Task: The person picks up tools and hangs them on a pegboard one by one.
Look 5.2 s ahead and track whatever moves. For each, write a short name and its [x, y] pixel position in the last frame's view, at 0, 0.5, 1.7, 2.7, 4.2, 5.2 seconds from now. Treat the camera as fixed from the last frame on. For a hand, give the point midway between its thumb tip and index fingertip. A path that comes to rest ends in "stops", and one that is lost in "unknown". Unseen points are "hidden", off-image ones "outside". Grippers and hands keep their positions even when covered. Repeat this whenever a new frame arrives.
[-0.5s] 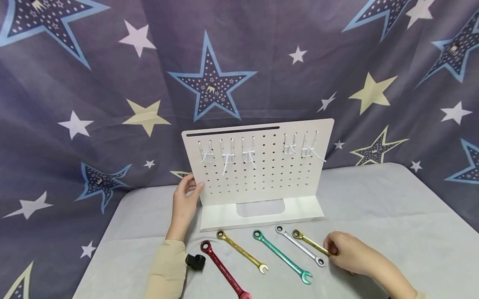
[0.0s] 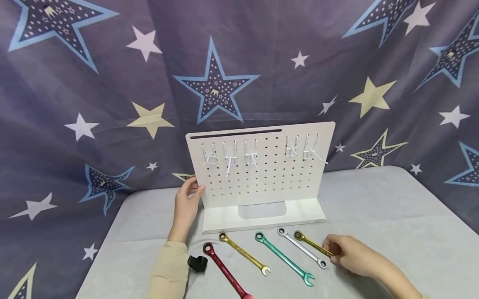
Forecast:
gold combination wrench: [323, 251] [322, 235] [331, 187] [313, 173] [308, 169] [308, 169]
right hand: [323, 256] [322, 241] [324, 195] [306, 179] [292, 239] [295, 247]

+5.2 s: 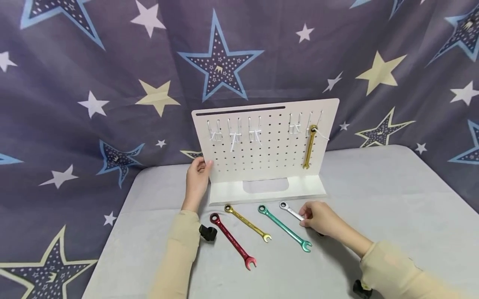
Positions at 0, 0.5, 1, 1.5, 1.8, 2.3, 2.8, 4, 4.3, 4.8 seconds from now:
silver double ring wrench: [302, 218] [302, 220] [302, 221] [301, 221] [303, 219] [303, 196] [309, 174] [306, 155] [304, 156] [298, 150]
right hand: [295, 221] [295, 222] [296, 222] [294, 223] [296, 221] [297, 199] [303, 177] [299, 157] [298, 157] [291, 151]

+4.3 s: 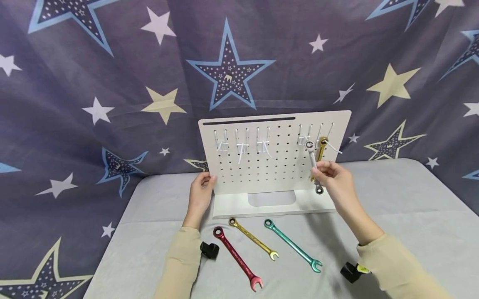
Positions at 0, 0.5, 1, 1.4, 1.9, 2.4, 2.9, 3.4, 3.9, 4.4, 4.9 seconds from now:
silver double ring wrench: [314, 167] [308, 161] [304, 157] stops
green combination wrench: [293, 246] [293, 246] [293, 246] [293, 246] [293, 246] [293, 246] [292, 244] [293, 245] [293, 245] [294, 247] [287, 233]
right hand: [307, 168] [300, 162] [300, 162] [303, 171] [291, 208] [287, 230] [284, 243] [285, 243] [289, 248] [290, 249] [283, 234]

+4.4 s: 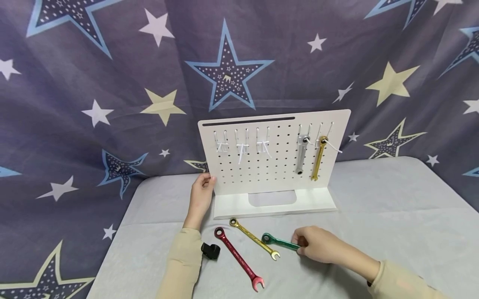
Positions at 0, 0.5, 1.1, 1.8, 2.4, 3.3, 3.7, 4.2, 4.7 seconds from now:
green combination wrench: [295, 247] [288, 233] [288, 194] [285, 176] [277, 168] [263, 163] stops
right hand: [291, 249] [284, 234] [282, 198] [279, 179] [272, 172] [266, 175] [262, 196] [256, 216] [252, 238]

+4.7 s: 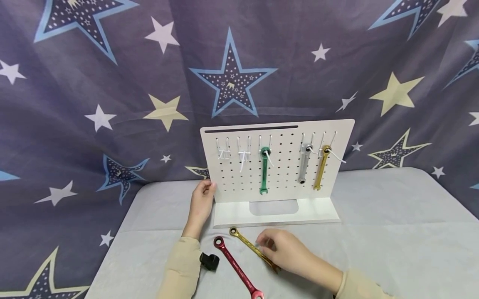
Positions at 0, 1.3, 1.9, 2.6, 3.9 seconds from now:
gold combination wrench: [255, 249] [257, 252] [254, 244] [256, 206] [256, 178]
right hand: [253, 248] [255, 259] [258, 254] [255, 218] [253, 187]

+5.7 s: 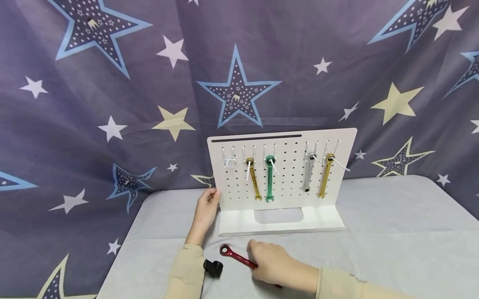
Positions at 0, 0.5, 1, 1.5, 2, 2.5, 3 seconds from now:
red combination wrench: [252, 265] [259, 266] [252, 227] [242, 202] [240, 193] [242, 185] [237, 184]
right hand: [249, 264] [254, 269] [250, 234] [237, 208] [235, 196] [239, 190] [237, 190]

